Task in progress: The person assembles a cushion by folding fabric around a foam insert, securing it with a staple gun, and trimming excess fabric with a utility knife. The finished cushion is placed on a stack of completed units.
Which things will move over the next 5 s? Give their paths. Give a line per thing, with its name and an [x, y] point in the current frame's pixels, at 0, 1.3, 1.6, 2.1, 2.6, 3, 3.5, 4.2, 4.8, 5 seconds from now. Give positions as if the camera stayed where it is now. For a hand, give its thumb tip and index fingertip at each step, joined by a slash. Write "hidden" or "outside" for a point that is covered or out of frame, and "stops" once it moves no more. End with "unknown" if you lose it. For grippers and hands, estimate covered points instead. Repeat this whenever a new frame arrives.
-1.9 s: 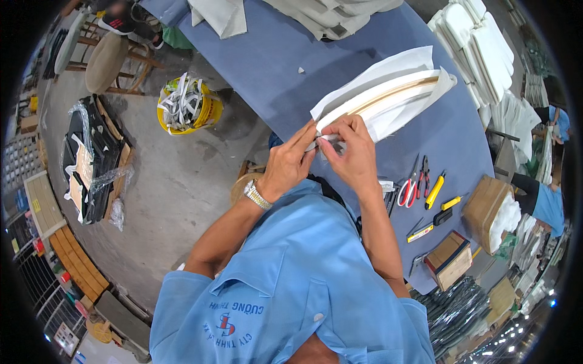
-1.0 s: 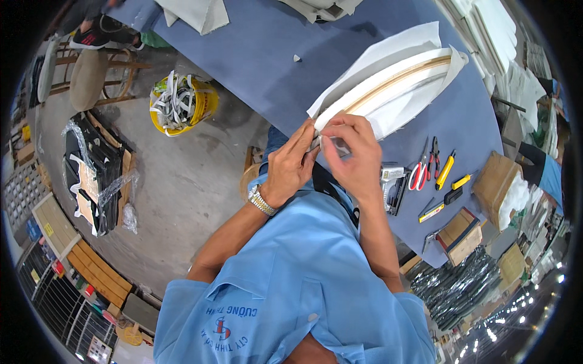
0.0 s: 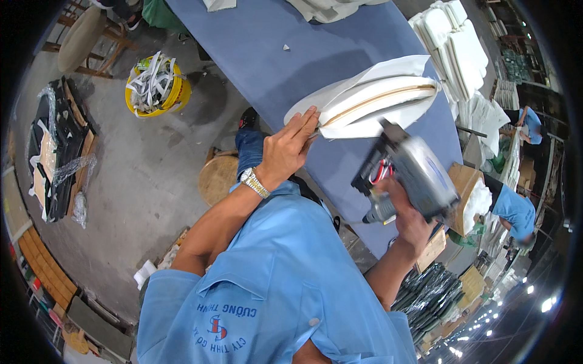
grey fabric-covered cushion: [366, 100] [370, 97] [370, 96] [368, 101] [369, 86] [366, 83] stops
silver pneumatic staple gun: [410, 177] [337, 155] [332, 159] [334, 162] [332, 146] [329, 145] [329, 142] [334, 139] [328, 138] [330, 141]
left hand: [311, 137]/[318, 113] [300, 135]/[311, 109] [297, 138]/[307, 111] [299, 141]/[309, 116] [298, 125]/[303, 100] [297, 123]/[298, 96] [292, 120]/[302, 94] stops
right hand: [390, 188]/[391, 173] [321, 163]/[335, 136] [323, 164]/[331, 135] [324, 166]/[333, 137] [318, 153]/[329, 125] [317, 153]/[327, 122] [318, 150]/[328, 118] [321, 150]/[327, 119] [314, 147]/[324, 117] [316, 148]/[325, 119]

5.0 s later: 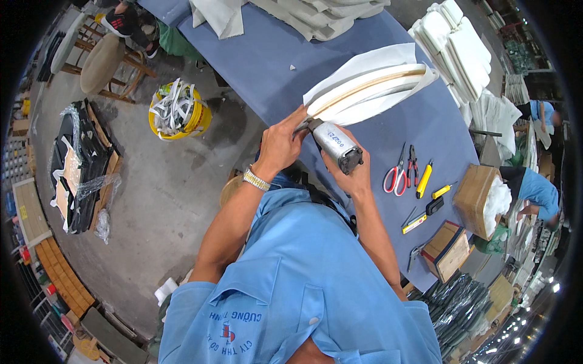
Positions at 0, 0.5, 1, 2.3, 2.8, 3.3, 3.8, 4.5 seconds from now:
grey fabric-covered cushion: [368, 86] [369, 87] [369, 90] [375, 113] [342, 105] [323, 117] [308, 107] [292, 107]
silver pneumatic staple gun: [335, 146] [331, 146] [331, 148] [372, 182] stops
red-handled scissors: [396, 175] [396, 175] [396, 175] [396, 175] [396, 175] [396, 175] [399, 169] [414, 165]
left hand: [304, 132]/[309, 107] [301, 135]/[308, 109] [303, 137]/[309, 111] [310, 156]/[309, 130] [237, 116]/[250, 96] [254, 75]/[251, 82] [257, 60]/[251, 63] [246, 57]/[241, 63]
right hand: [324, 155]/[330, 127] [323, 155]/[329, 126] [322, 161]/[327, 129] [426, 106]/[433, 112] [399, 126]/[391, 129] [374, 158]/[369, 155] [380, 177]/[402, 175] [388, 177]/[407, 171]

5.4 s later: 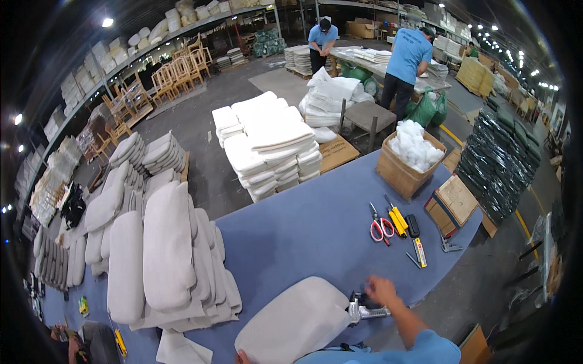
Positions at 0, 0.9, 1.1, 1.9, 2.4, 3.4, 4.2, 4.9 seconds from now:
grey fabric-covered cushion: [294, 321] [289, 320] [296, 312] [278, 313] [283, 298] [298, 303] [290, 298] [305, 286]
left hand: [240, 351]/[245, 349] [240, 343]/[238, 340] [246, 332]/[242, 330] [240, 339]/[240, 337] [252, 344]/[256, 340] [262, 347]/[275, 343] [257, 333]/[269, 333] [287, 334]/[296, 345]
right hand: [367, 291]/[368, 281] [330, 270]/[336, 268] [334, 267]/[343, 263] [315, 282]/[315, 255] [352, 311]/[354, 312] [358, 359]/[367, 357] [313, 311]/[321, 301] [310, 300]/[322, 287]

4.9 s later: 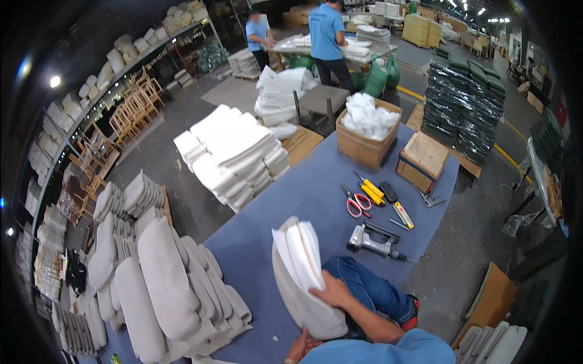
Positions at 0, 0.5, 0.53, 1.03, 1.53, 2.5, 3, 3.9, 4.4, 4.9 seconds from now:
grey fabric-covered cushion: [305, 278] [322, 275] [323, 276] [324, 274] [325, 277] [321, 275] [324, 277] [322, 277] stops
right hand: [311, 289]/[320, 274] [329, 283]/[340, 267] [329, 283]/[340, 267] [338, 279]/[346, 266] [339, 279]/[346, 265] [333, 282]/[341, 267] stops

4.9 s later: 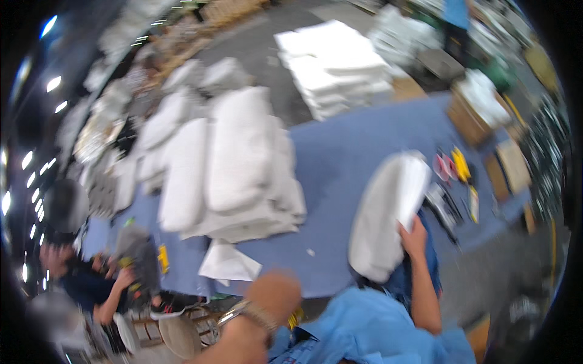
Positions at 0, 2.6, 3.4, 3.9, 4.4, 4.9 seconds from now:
right hand: [399, 224]/[408, 214] [398, 226]/[407, 219] [409, 224]/[416, 217] [424, 245]/[426, 240] [403, 250]/[411, 263] [394, 240]/[400, 253]

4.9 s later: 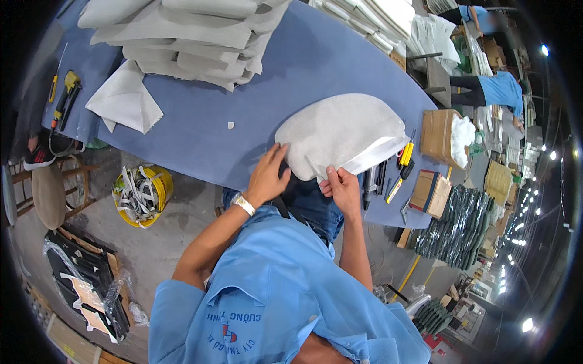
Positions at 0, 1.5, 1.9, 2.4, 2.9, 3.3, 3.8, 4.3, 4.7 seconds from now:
grey fabric-covered cushion: [341, 136] [345, 111] [343, 104] [342, 104] [340, 102] [346, 116] [345, 115] [347, 118] [343, 120]
silver pneumatic staple gun: [373, 182] [373, 182] [373, 182] [373, 182] [373, 182] [373, 182] [369, 167] [372, 178] [328, 168]
left hand: [291, 172]/[282, 141] [290, 149]/[296, 123] [284, 146]/[284, 121] [281, 144]/[284, 121] [283, 132]/[276, 117] [286, 144]/[282, 122] [291, 142]/[286, 121] [302, 148]/[296, 120] [299, 153]/[298, 122]
right hand: [328, 165]/[324, 182] [306, 124]/[301, 146] [302, 120]/[295, 140] [294, 127]/[288, 141] [289, 132]/[281, 141] [294, 144]/[285, 152] [363, 175]/[378, 167] [358, 187]/[366, 176] [317, 180]/[319, 171]

